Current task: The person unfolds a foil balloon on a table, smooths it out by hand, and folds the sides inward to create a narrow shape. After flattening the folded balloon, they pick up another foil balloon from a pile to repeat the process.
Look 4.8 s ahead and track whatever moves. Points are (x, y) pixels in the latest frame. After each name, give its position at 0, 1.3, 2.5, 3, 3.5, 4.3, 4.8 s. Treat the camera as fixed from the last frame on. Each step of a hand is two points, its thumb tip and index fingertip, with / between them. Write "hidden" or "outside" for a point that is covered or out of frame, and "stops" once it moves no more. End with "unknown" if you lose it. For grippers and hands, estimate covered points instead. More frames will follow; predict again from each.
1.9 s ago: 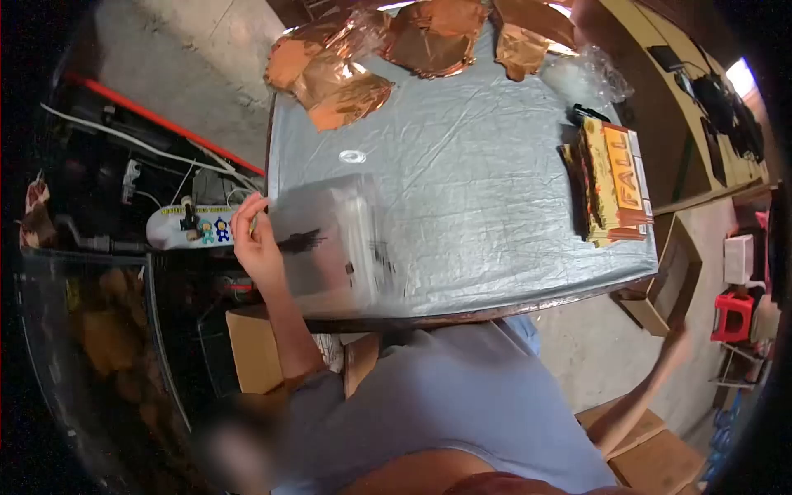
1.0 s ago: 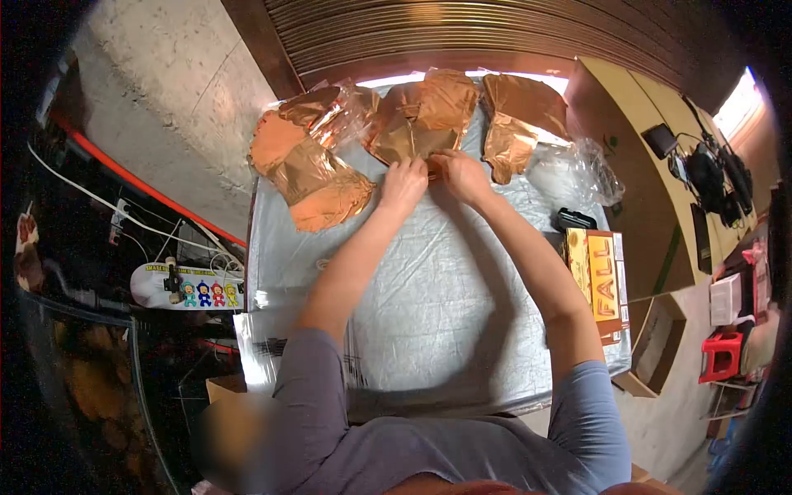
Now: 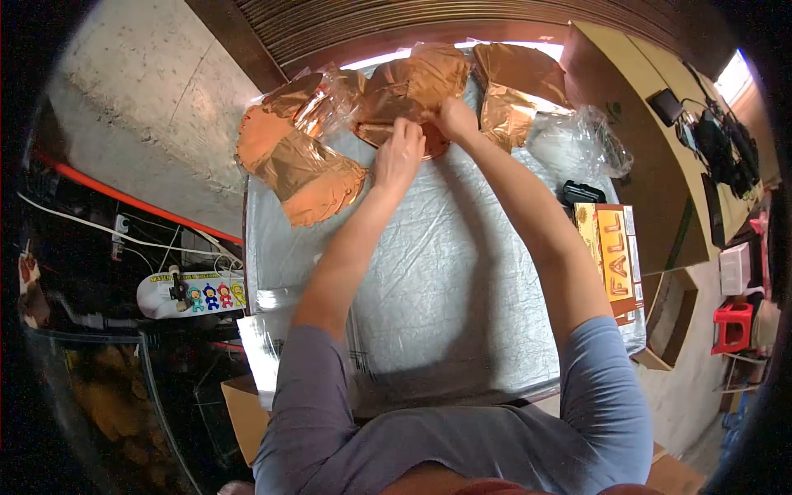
copper foil letter A balloon: (412, 97) (458, 275) (448, 292) (397, 302) stops
copper foil letter L balloon: (514, 92) (514, 92) (517, 93) (521, 92) (521, 91) (546, 29) (522, 92)
left hand: (422, 138)/(415, 129) (411, 334)/(428, 325) (397, 365)/(427, 356) (483, 170)/(489, 148) (513, 141)/(503, 130) (525, 116)/(524, 92) (493, 28)/(531, 35)
right hand: (426, 118)/(433, 113) (481, 372)/(475, 355) (502, 148)/(518, 145) (509, 127)/(519, 131) (542, 52)/(540, 54) outside outside

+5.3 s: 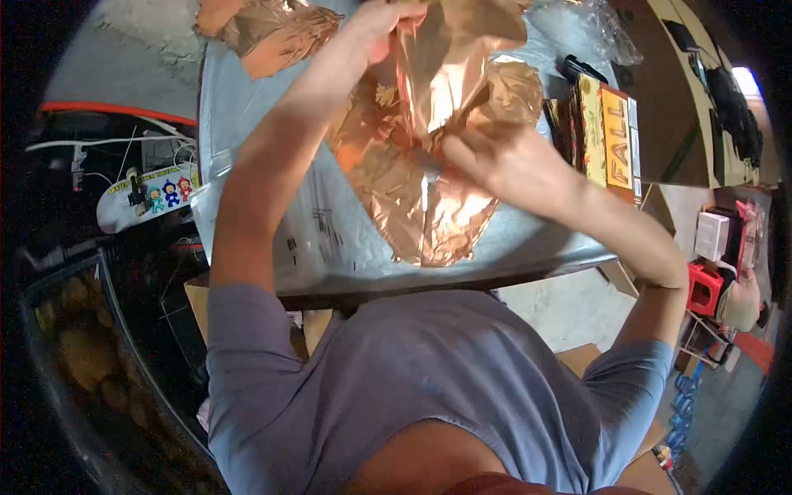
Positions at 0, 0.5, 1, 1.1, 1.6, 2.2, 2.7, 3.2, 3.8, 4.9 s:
copper foil letter L balloon: (452, 62) (424, 142) (431, 138) (433, 145) (431, 171) (428, 173) (419, 169) (410, 172) (414, 169) (421, 170)
left hand: (423, 6)/(425, 7) (387, 62)/(384, 49) (455, 452)/(521, 453) (457, 492)/(512, 494) outside outside outside (429, 485)/(485, 491) (412, 477)/(464, 466) (407, 476)/(459, 468)
right hand: (470, 165)/(465, 148) (438, 246)/(437, 236) (443, 253)/(441, 242) (443, 257)/(441, 248) (458, 250)/(456, 240) (459, 267)/(453, 256) (455, 261)/(451, 252) (459, 255)/(457, 247) (480, 234)/(481, 225) (464, 261)/(463, 251)

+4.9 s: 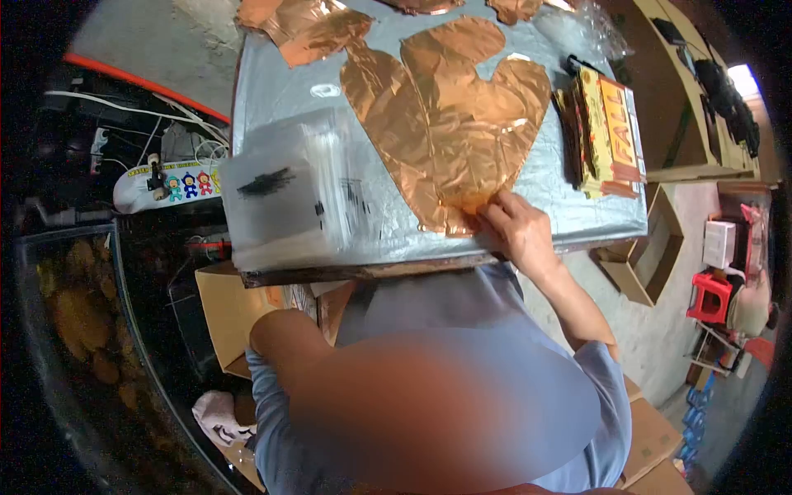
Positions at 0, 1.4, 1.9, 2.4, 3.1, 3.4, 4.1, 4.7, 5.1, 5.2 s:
right hand: (489, 225)/(488, 214) (482, 227)/(481, 216) (480, 226)/(481, 216) (480, 225)/(479, 215) (479, 226)/(479, 217) (477, 227)/(478, 218) (479, 229)/(477, 217) (484, 203)/(487, 199) (481, 213)/(487, 207) (481, 217)/(487, 211)

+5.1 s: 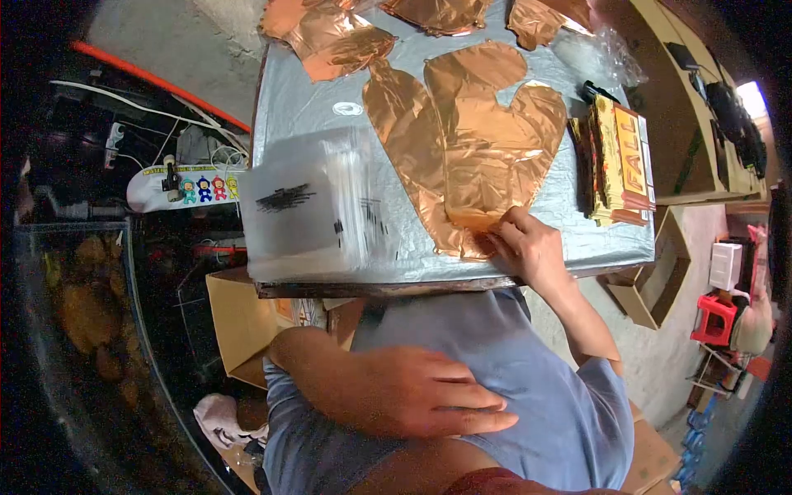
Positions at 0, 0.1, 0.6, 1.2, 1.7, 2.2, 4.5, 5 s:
copper foil letter F balloon: (324, 32) (324, 32) (324, 32) (324, 32) (328, 27) (329, 28) hidden (316, 12)
left hand: (448, 430)/(510, 418) (445, 430)/(510, 417) (450, 430)/(509, 415) (456, 363)/(510, 337) (335, 80)/(330, 76) (325, 74)/(323, 77) unknown
right hand: (496, 239)/(502, 234) (496, 244)/(502, 238) (493, 257)/(494, 246) (489, 190)/(490, 146) (483, 187)/(491, 140) unknown

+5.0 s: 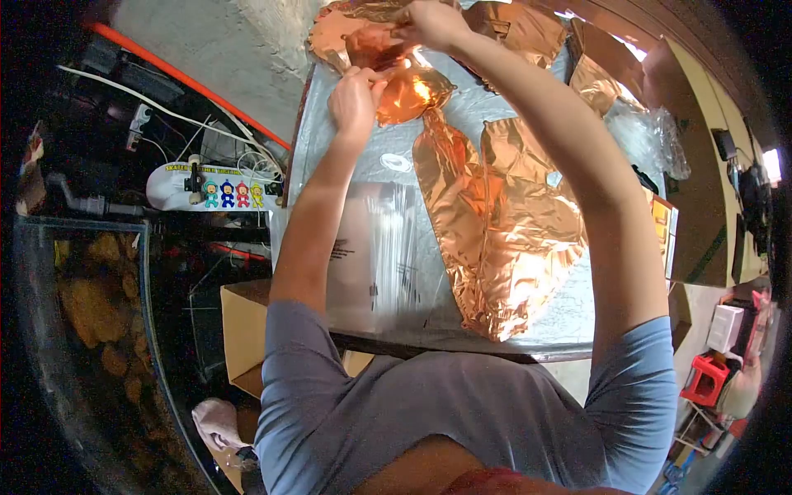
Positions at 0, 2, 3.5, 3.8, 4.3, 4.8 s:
copper foil letter F balloon: (377, 49) (470, 34) (612, 233) (530, 224) (518, 227) (520, 230)
left hand: (383, 84)/(378, 81) (398, 10)/(468, 27) (591, 59)/(592, 51) (506, 129)/(501, 114) (492, 139)/(482, 112) (488, 137)/(476, 113)
right hand: (397, 36)/(403, 28) outside (603, 340)/(610, 325) (548, 323)/(548, 303) (537, 321)/(539, 311) (545, 317)/(544, 303)

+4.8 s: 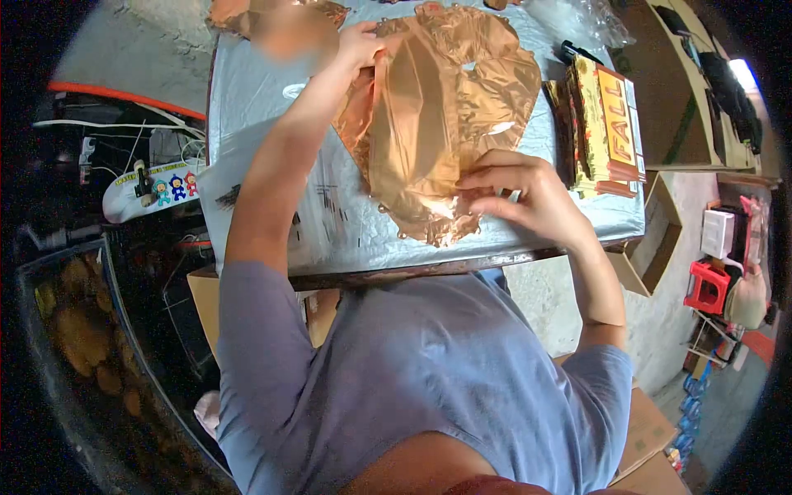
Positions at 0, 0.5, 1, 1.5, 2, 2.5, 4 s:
copper foil letter A balloon: (358, 130) (358, 130) (358, 130) (358, 130) (358, 130) (430, 121) (426, 121)
copper foil letter L balloon: hidden hidden hidden hidden (485, 29) (629, 38) (659, 91)
copper foil letter F balloon: (427, 109) (439, 110) (438, 108) (442, 101) (419, 79) outside (622, 49)
left hand: (388, 41)/(375, 25) (398, 58)/(392, 37) (405, 41)/(372, 37) (417, 36)/(404, 24) (414, 5)/outside (332, 69)/(316, 58) (320, 49)/(312, 48)
right hand: (479, 195)/(474, 180) (524, 96)/(511, 88) (512, 83)/(501, 76) (493, 37)/(492, 22) outside unknown

